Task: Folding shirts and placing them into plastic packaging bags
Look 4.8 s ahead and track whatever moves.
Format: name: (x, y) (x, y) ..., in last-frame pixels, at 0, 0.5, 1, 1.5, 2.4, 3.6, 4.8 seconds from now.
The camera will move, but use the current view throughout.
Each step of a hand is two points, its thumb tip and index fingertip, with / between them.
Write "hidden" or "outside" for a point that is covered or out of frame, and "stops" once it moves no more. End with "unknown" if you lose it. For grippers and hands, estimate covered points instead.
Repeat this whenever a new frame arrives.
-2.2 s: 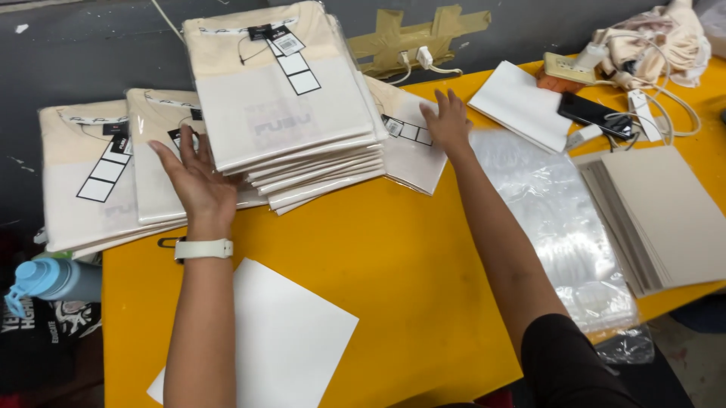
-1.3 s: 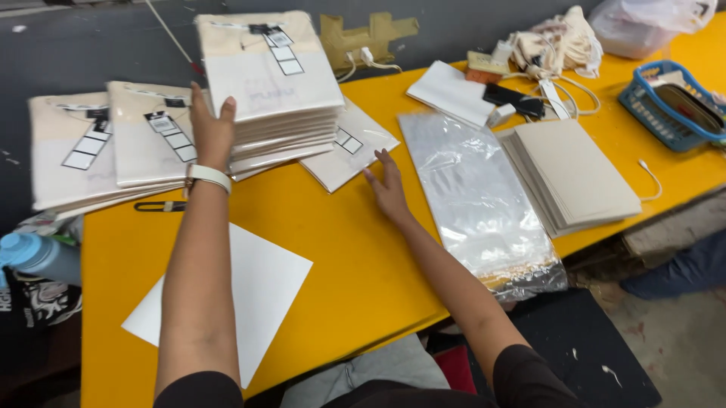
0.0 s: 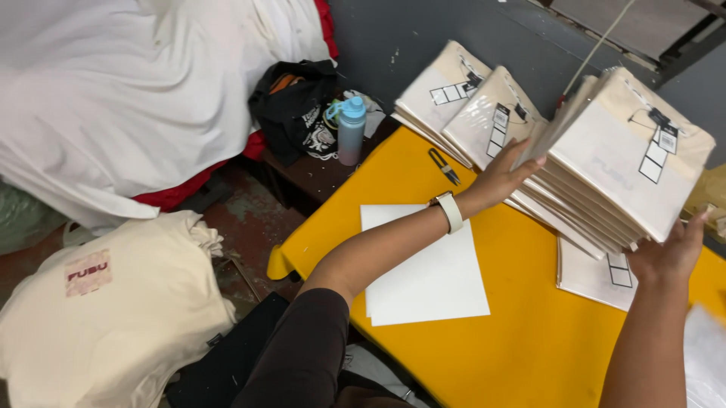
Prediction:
thick stack of bagged cream shirts: (626, 153) (623, 153) (632, 150) (628, 156) (617, 289) (586, 304) outside
left hand: (541, 158)/(536, 137) (544, 159)/(531, 132) (577, 155)/(557, 139) (610, 127)/(571, 132) (582, 290)/(565, 237) (441, 349)/(455, 271) (126, 84)/(143, 99)
right hand: (711, 212)/(672, 203) (679, 250)/(676, 246) (650, 202)/(665, 219) (651, 191)/(656, 196) (600, 339)/(663, 311) (521, 382)/outside (512, 344)/(519, 310)

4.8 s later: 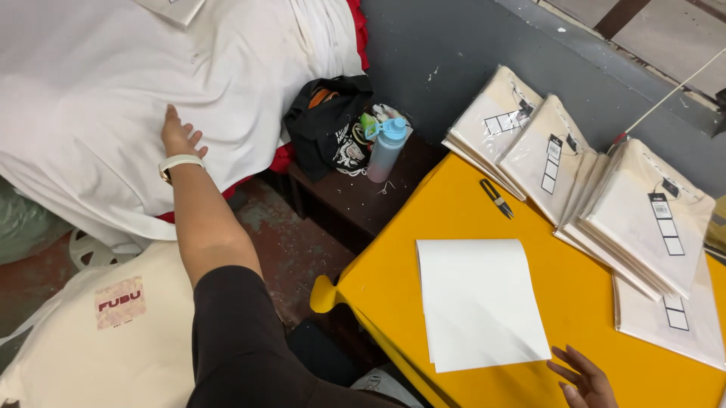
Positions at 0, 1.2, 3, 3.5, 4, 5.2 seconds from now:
thick stack of bagged cream shirts: (647, 215) (688, 218) (696, 407) (360, 311) (233, 5) hidden
bagged cream shirt with tag: (672, 312) (672, 312) (672, 312) (672, 312) (672, 312) (667, 274)
small bundle of bagged cream shirts: (549, 156) (549, 156) (549, 156) (549, 156) (549, 156) (585, 182)
left hand: (165, 102)/(177, 115) (666, 183)/(610, 200) outside/(581, 370) (331, 312)/(345, 298) (161, 7)/outside (555, 176)/(528, 152)
right hand: (566, 384)/(570, 348) (681, 247)/(674, 267) outside (447, 314)/(433, 263) (573, 336)/(543, 310) (678, 311)/(657, 309)

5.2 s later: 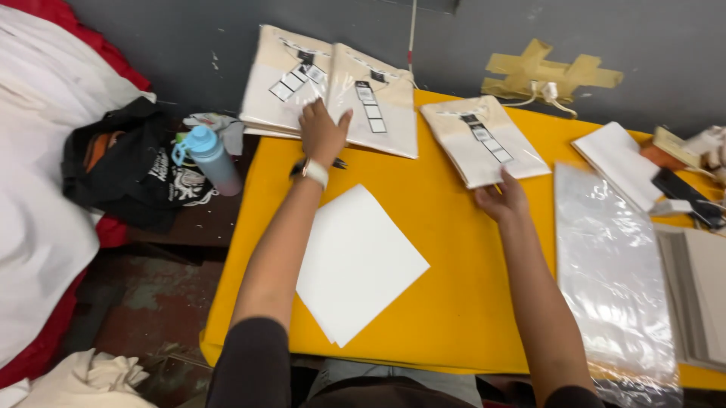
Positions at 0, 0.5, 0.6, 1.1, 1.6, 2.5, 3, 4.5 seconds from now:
bagged cream shirt with tag: (484, 139) (476, 243) (474, 249) hidden hidden hidden hidden hidden
small bundle of bagged cream shirts: (374, 102) (379, 115) (393, 127) (487, 253) (498, 242) (239, 176) outside hidden
short stack of bagged cream shirts: (287, 82) (287, 82) (287, 82) (287, 82) (287, 82) (287, 82) (287, 82) (382, 196)
left hand: (351, 110)/(319, 99) (360, 115)/(339, 86) (371, 121)/(353, 92) (440, 242)/(415, 215) (468, 226)/(456, 201) (200, 253)/(168, 227) (108, 49)/(122, 66) (324, 266)/(300, 218)
right hand: (502, 165)/(492, 170) (512, 326)/(506, 319) (537, 313)/(548, 298) (559, 274)/(539, 265) (541, 257)/(536, 248) (536, 256)/(520, 225) (466, 256)/(457, 242) (456, 277)/(448, 235)

